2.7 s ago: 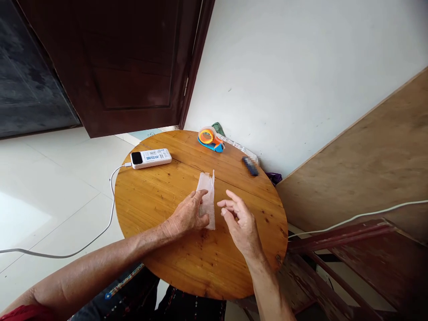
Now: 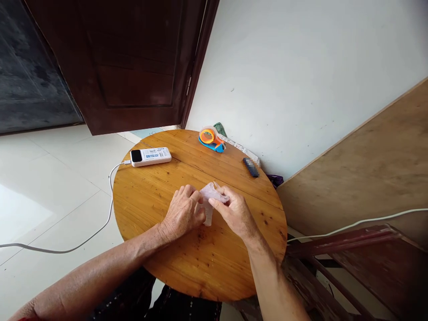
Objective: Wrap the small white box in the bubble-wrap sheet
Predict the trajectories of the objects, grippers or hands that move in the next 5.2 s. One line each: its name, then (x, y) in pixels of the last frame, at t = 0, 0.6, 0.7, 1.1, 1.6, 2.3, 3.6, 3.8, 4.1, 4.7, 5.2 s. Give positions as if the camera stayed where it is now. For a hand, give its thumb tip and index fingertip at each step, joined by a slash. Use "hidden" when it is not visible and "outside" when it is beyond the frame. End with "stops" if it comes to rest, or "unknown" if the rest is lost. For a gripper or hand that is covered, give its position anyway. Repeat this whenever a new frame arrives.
pink bubble-wrap sheet: (210, 199) (204, 219) (204, 218) (205, 209) (205, 203) (206, 200) (201, 194) (200, 194) (202, 196) stops
small white box: hidden hidden hidden (202, 216) (202, 211) (206, 204) (202, 198) stops
left hand: (198, 207)/(201, 203) (195, 218)/(206, 204) (196, 215)/(206, 205) (202, 207)/(197, 206) (198, 198)/(196, 199) (205, 204)/(206, 183) (200, 189)/(202, 180) (200, 187)/(201, 179) (202, 193)/(201, 178) (203, 194)/(203, 179) (198, 192)/(204, 193)
right hand: (212, 199)/(215, 202) (206, 223)/(203, 215) (209, 221)/(202, 215) (208, 204)/(207, 199) (208, 199)/(215, 180) (211, 185)/(215, 175) (209, 193)/(203, 186) (209, 194)/(203, 185) (216, 193)/(211, 182) (206, 201)/(207, 182) (207, 200)/(204, 193)

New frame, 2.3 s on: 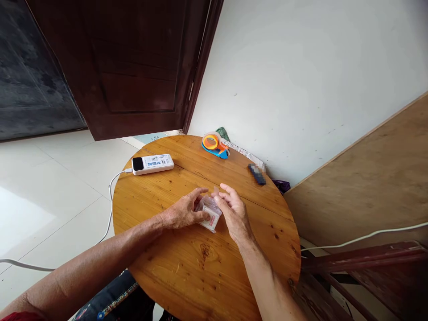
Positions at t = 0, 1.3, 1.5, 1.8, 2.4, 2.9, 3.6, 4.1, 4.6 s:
pink bubble-wrap sheet: (210, 212) (204, 206) stops
small white box: (209, 217) (205, 210) (204, 210) (206, 211) (207, 208) (207, 209) (206, 206) (206, 207) (206, 209)
left hand: (209, 217)/(209, 192) (203, 200)/(205, 189) (203, 198)/(204, 189) (206, 204)/(204, 187) (207, 206)/(207, 189) (201, 203)/(208, 204) (189, 187)/(192, 184) (200, 204)/(201, 184) (203, 208)/(204, 186)
right hand: (215, 196)/(219, 185) (213, 204)/(207, 197) (213, 206)/(206, 196) (221, 205)/(215, 193) (209, 213)/(210, 192) (211, 211)/(207, 204) (224, 203)/(225, 197) (214, 210)/(211, 205) (214, 205)/(210, 208)

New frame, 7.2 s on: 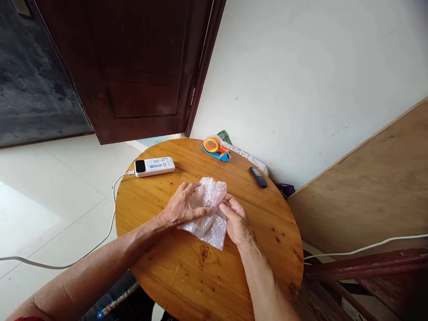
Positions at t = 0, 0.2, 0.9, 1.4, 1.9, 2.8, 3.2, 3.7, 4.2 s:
pink bubble-wrap sheet: (209, 212) (210, 214) (203, 206) (206, 210) (193, 232) stops
small white box: (204, 221) (204, 221) (204, 221) (202, 219) (201, 218) (252, 226) stops
left hand: (210, 210)/(202, 186) (202, 208)/(203, 194) (182, 180)/(181, 177) (193, 203)/(195, 186) (188, 230)/(194, 201) (193, 253)/(200, 212) (180, 255)/(184, 218) (170, 231)/(172, 225) (165, 233)/(170, 224)
right hand: (219, 202)/(218, 198) (222, 201)/(222, 198) (237, 196)/(239, 194) (230, 207)/(220, 217) (202, 225)/(203, 204) (205, 228)/(205, 211) (206, 232)/(208, 213) (206, 227)/(206, 212) (207, 225)/(209, 214)

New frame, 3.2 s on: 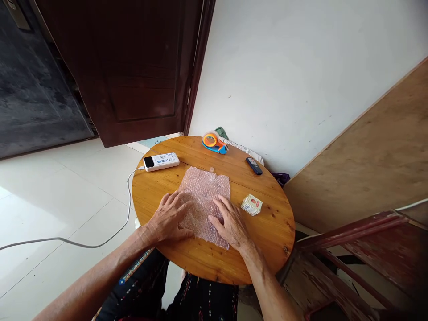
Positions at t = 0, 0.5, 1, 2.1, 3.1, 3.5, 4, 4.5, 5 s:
small white box: (251, 205) (251, 205) (251, 205) (251, 205) (251, 205) (252, 204) (210, 195) (210, 198) (206, 199)
left hand: (192, 235)/(192, 205) (182, 215)/(183, 211) (178, 218)/(181, 210) (179, 218)/(182, 211) (209, 227)/(211, 212) (212, 236)/(213, 217) (212, 236)/(216, 214) (190, 219)/(192, 205) (189, 220)/(192, 202)
right hand: (212, 215)/(213, 200) (212, 211)/(211, 199) (213, 209)/(213, 200) (217, 208)/(214, 201) (217, 210)/(214, 202) (247, 207)/(257, 193) (207, 201)/(212, 189) (209, 204)/(210, 191) (208, 208)/(206, 194)

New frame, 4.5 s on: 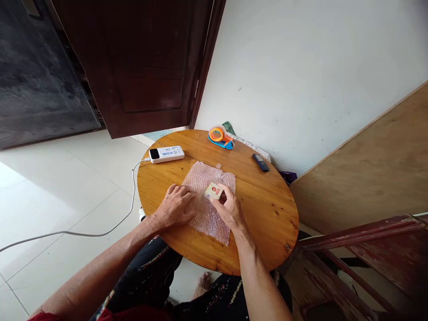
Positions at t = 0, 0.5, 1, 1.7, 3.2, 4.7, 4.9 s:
pink bubble-wrap sheet: (207, 202) (207, 202) (207, 202) (215, 186) (216, 184) (216, 175) (222, 188)
left hand: (194, 211)/(196, 198) (192, 212)/(195, 195) (183, 222)/(190, 222) (198, 190)/(200, 190) (212, 192)/(213, 190) (210, 196)/(209, 195) (209, 200)/(210, 200)
right hand: (213, 197)/(214, 185) (211, 202)/(210, 188) (213, 202)/(211, 185) (228, 197)/(219, 182) (221, 191)/(217, 191) (211, 199)/(206, 189) (219, 199)/(217, 187)

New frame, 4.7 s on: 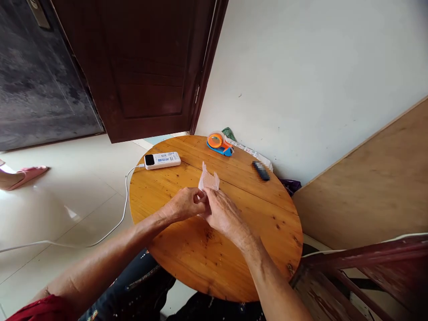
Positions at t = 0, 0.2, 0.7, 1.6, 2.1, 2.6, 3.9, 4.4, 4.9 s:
pink bubble-wrap sheet: (209, 185) (213, 200) (219, 203) (214, 193) (211, 191) (213, 201) (214, 195) (214, 196) (210, 218)
left hand: (204, 206)/(203, 205) (202, 211)/(204, 211) (206, 206)/(209, 205) (211, 211)/(209, 212) (208, 211)/(212, 196) (205, 214)/(214, 195) (203, 215)/(217, 205) (203, 212)/(206, 195) (204, 212)/(209, 206)
right hand: (206, 209)/(200, 198) (214, 210)/(212, 196) (225, 213)/(228, 206) (213, 200)/(217, 191) (212, 220)/(209, 191) (225, 204)/(222, 191) (212, 190)/(214, 189) (213, 193)/(210, 188) (211, 222)/(205, 211)

